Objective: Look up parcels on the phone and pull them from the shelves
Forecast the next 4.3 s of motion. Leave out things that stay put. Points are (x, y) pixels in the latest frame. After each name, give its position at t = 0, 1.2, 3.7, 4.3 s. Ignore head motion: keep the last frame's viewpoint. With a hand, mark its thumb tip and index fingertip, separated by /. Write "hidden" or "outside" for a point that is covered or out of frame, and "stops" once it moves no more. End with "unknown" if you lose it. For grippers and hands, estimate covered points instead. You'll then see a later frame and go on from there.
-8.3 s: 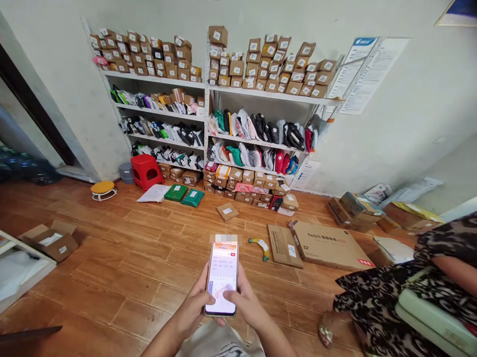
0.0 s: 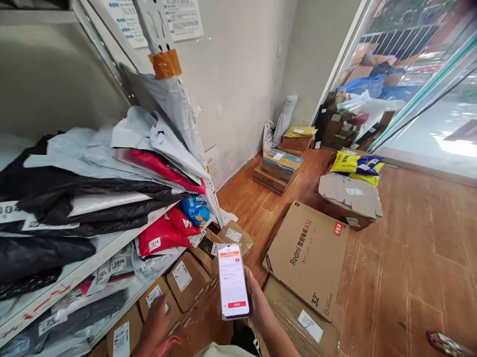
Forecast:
smartphone with lit screen: (233, 282) (229, 246) (111, 323) (118, 276)
left hand: (173, 297)/(173, 286) (155, 294)/(162, 283) unknown
right hand: (248, 269)/(233, 264) (243, 237)/(231, 236) (118, 305)/(105, 316) (127, 261)/(119, 260)

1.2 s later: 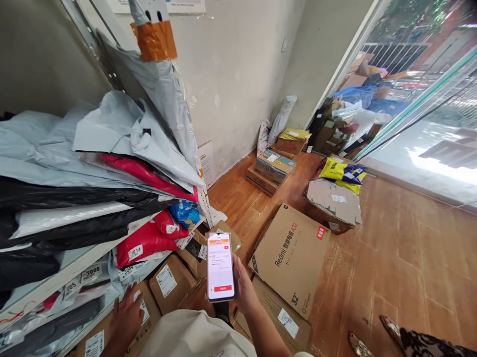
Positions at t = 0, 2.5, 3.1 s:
smartphone with lit screen: (220, 266) (76, 352) (88, 290)
right hand: (236, 256)/(222, 252) (85, 330)/(68, 344) (100, 272)/(90, 272)

